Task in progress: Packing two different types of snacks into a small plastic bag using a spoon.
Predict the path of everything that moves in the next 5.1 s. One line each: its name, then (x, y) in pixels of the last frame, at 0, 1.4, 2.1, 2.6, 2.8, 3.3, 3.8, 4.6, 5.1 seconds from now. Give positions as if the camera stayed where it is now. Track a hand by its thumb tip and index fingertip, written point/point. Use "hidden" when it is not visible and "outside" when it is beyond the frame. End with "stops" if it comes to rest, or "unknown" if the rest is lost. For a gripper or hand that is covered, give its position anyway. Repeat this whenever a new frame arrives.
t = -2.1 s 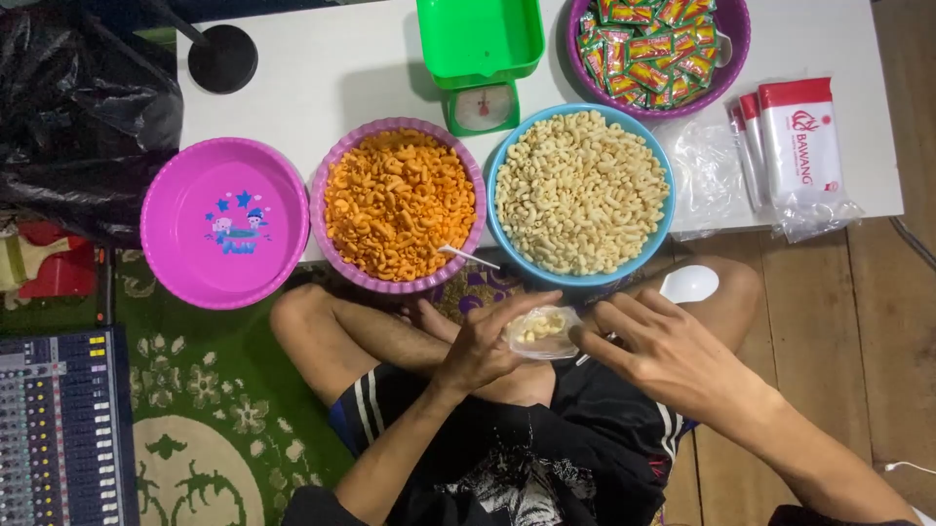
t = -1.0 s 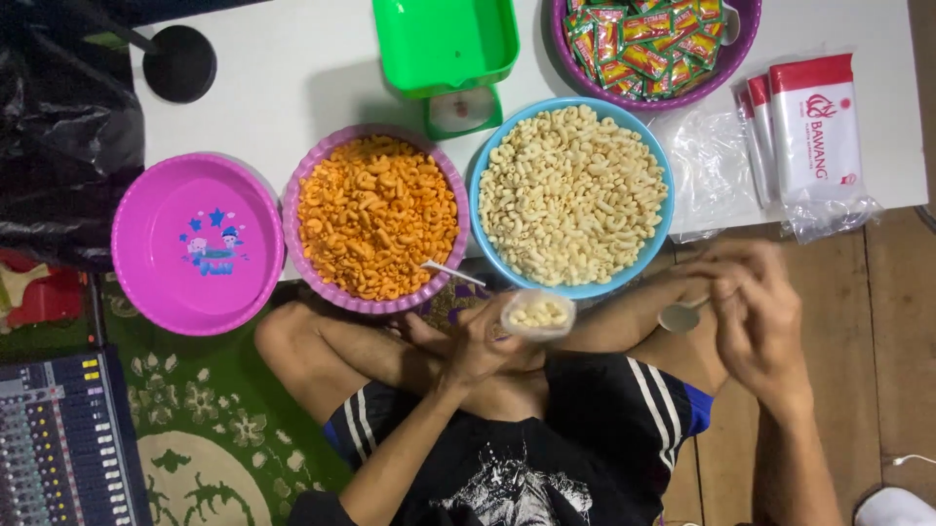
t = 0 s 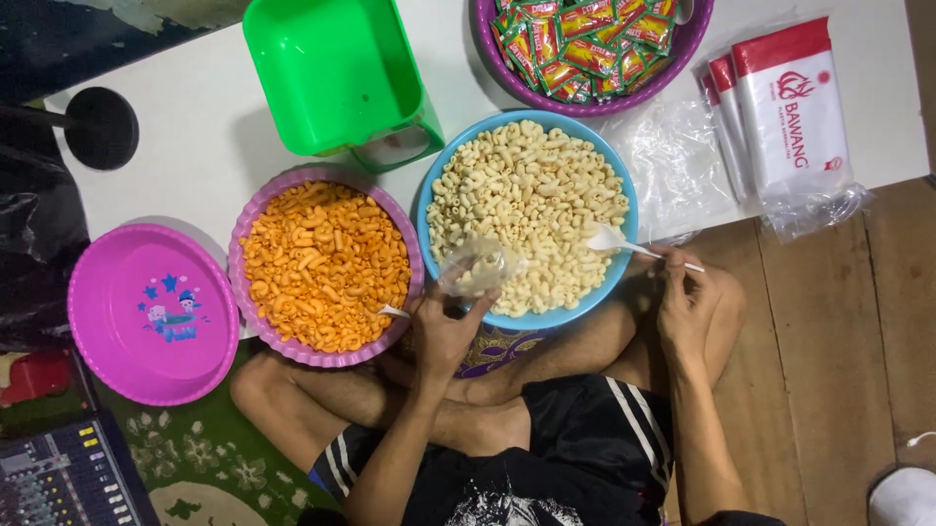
small clear plastic snack bag: (477, 270) (508, 327) (506, 331) (509, 382) (507, 371) (495, 374) (505, 345) (502, 350) (508, 344)
white plastic spoon: (638, 250) (543, 366) (543, 368) (589, 331) (609, 316) (633, 341) (587, 368) (524, 404) (522, 413)
left hand: (502, 293)/(472, 264) (498, 351)/(490, 311) (496, 362)/(484, 316) (499, 377)/(493, 346) (496, 374)/(492, 345) (497, 378)/(487, 344) (481, 341)/(473, 321) (490, 363)/(476, 327) (500, 358)/(482, 326)
right hand: (673, 253)/(649, 255) (601, 418)/(581, 395) (581, 401)/(573, 379) (512, 387)/(497, 351) (509, 375)/(512, 360) (543, 400)/(549, 383) (607, 411)/(569, 377) (588, 468)/(561, 448) (572, 479)/(549, 454)

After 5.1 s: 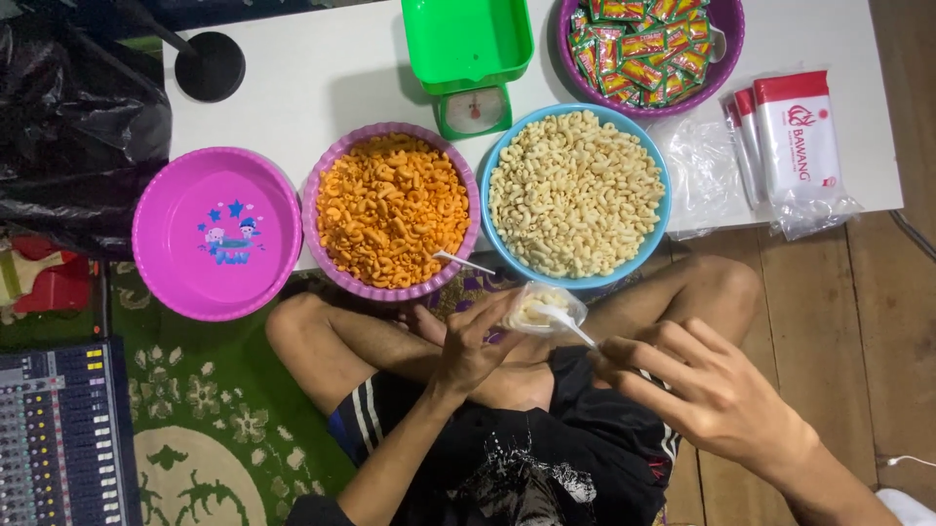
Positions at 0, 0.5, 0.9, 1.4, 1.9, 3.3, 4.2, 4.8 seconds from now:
small clear plastic snack bag: (543, 311) (551, 305) (524, 261) (499, 237) (494, 243) (539, 278) (536, 281) (534, 285)
white plastic spoon: (573, 326) (593, 321) (711, 230) (644, 241) (631, 244) (584, 285) stops
left hand: (532, 327)/(523, 291) (544, 330)/(532, 285) (530, 292)/(513, 252) (505, 264)/(481, 227) (499, 272)/(473, 237) (536, 312)/(522, 266) (531, 321)/(518, 268) (532, 323)/(516, 265)
right hand: (613, 382)/(596, 357) (623, 361)/(614, 340) (761, 244)/(761, 236) (667, 257)/(663, 257) (663, 250)/(650, 249) (614, 296)/(605, 296) (629, 315)/(619, 307) (623, 308)/(611, 287)

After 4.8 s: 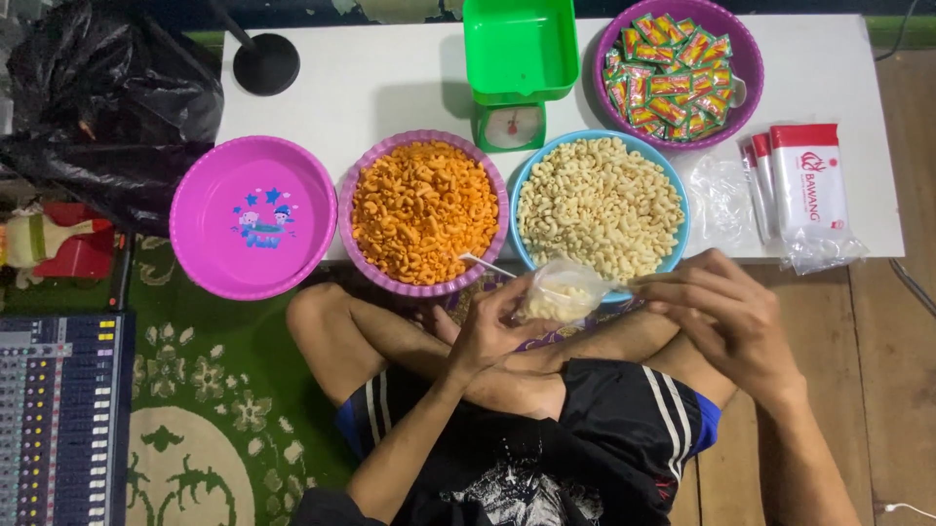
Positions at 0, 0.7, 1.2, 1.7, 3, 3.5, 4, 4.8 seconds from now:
small clear plastic snack bag: (560, 294) (550, 292) (495, 275) (438, 281) (434, 284) (463, 282) (584, 310) (576, 312)
white plastic spoon: (614, 288) (602, 293) (640, 262) (680, 269) (645, 271) (657, 276) (663, 303) (626, 311)
left hand: (555, 330)/(544, 274) (543, 325)/(524, 271) (507, 294)/(472, 267) (456, 295)/(419, 284) (452, 301)/(414, 292) (485, 300)/(450, 279) (575, 336)/(563, 295) (573, 334)/(556, 293)
right hand: (649, 314)/(638, 293) (633, 320)/(622, 308) (703, 266)/(680, 269) (715, 280)/(704, 282) (670, 274)/(658, 275) (700, 281)/(682, 279) (709, 307)/(704, 304) (662, 343)/(651, 321)

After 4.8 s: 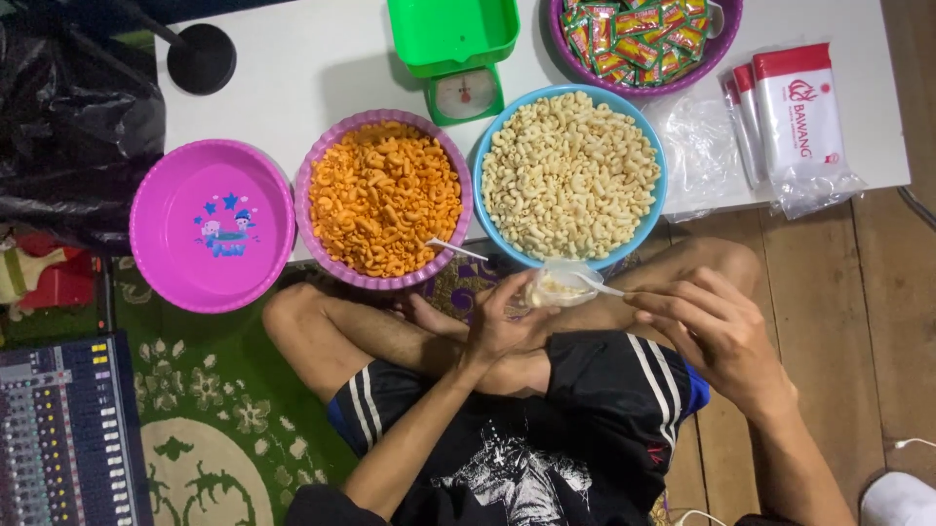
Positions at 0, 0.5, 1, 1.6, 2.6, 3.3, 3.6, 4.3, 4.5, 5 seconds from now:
small clear plastic snack bag: (560, 286) (492, 260) (382, 260) (398, 258) (559, 290) (556, 287) (555, 287) (490, 260) (409, 258) (381, 268)
white plastic spoon: (604, 289) (643, 229) (616, 227) (630, 235) (634, 273) (591, 296) (591, 296) (663, 234) (658, 232) (634, 229)
left hand: (558, 309)/(537, 269) (503, 285)/(476, 259) (414, 275)/(366, 264) (427, 277)/(381, 262) (548, 318)/(541, 274) (554, 313)/(537, 266) (550, 313)/(536, 266) (498, 282)/(470, 248) (435, 268)/(389, 253) (411, 275)/(368, 273)
right hand: (644, 321)/(631, 298) (689, 238)/(676, 236) (644, 237)/(635, 236) (670, 240)/(654, 242) (677, 274)/(672, 270) (624, 317)/(617, 313) (627, 313)/(620, 313) (709, 250)/(700, 244) (699, 245)/(690, 246) (660, 234)/(650, 235)

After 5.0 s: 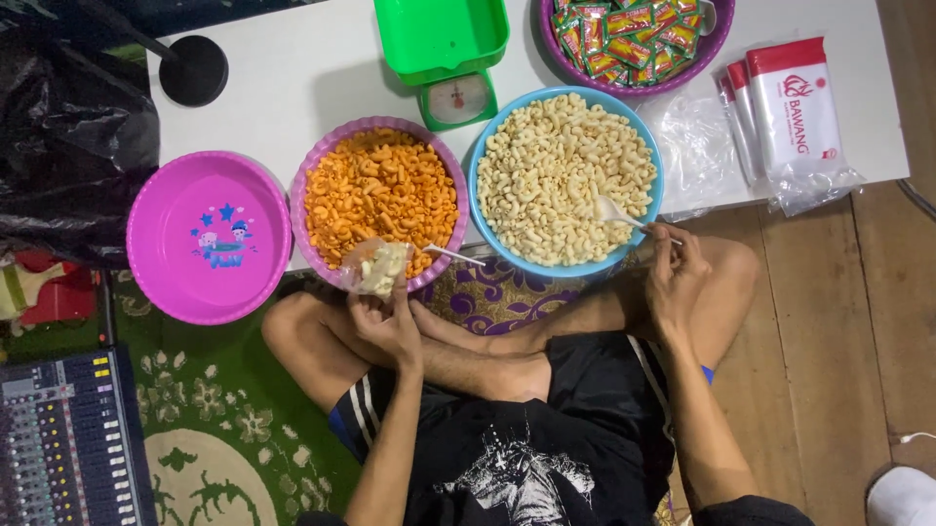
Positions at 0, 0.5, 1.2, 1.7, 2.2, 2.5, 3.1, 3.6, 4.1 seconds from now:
small clear plastic snack bag: (377, 269) (387, 267) (548, 283) (552, 289) (548, 287) (521, 269) (374, 247) (389, 248) (444, 246)
white plastic spoon: (632, 222) (643, 227) (640, 268) (593, 296) (592, 295) (657, 244) (622, 222) (631, 226) (650, 226)
left hand: (408, 275)/(365, 274) (420, 276)/(375, 272) (547, 309)/(529, 270) (556, 312)/(534, 274) (547, 309)/(526, 271) (525, 298)/(502, 267) (402, 267)/(354, 255) (419, 266)/(371, 253) (467, 269)/(432, 246)
right hand: (659, 227)/(648, 228) (681, 233)/(669, 235) (685, 269)/(676, 266) (627, 322)/(620, 315) (628, 318)/(620, 313) (705, 262)/(698, 260) (653, 226)/(648, 227) (668, 227)/(652, 230) (704, 223)/(684, 229)

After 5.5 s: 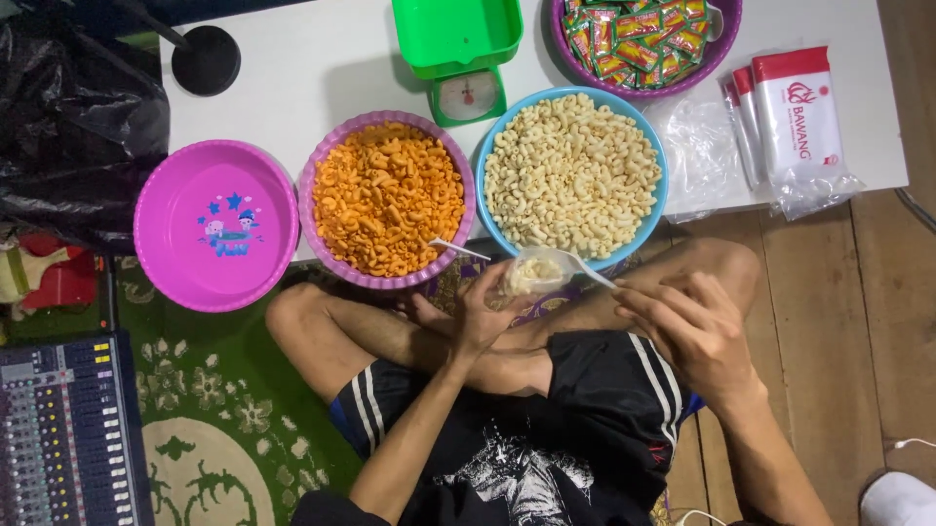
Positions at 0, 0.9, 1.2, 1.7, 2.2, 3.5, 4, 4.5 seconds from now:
small clear plastic snack bag: (534, 276) (360, 233) (365, 242) (383, 241) (522, 253) (516, 256) (381, 240) (372, 243)
white plastic spoon: (597, 278) (638, 203) (627, 212) (646, 217) (634, 227) (618, 252) (644, 235) (631, 235)
left hand: (538, 297)/(517, 263) (389, 251)/(347, 244) (391, 260)/(350, 250) (407, 261)/(368, 246) (522, 281)/(505, 246) (517, 282)/(493, 254) (406, 252)/(370, 251) (400, 256)/(359, 258)
right hand: (631, 307)/(623, 297) (667, 219)/(664, 215) (648, 220)/(646, 219) (686, 221)/(672, 222) (686, 231)/(674, 225) (673, 264)/(658, 264) (676, 234)/(672, 239) (668, 236)/(654, 240)

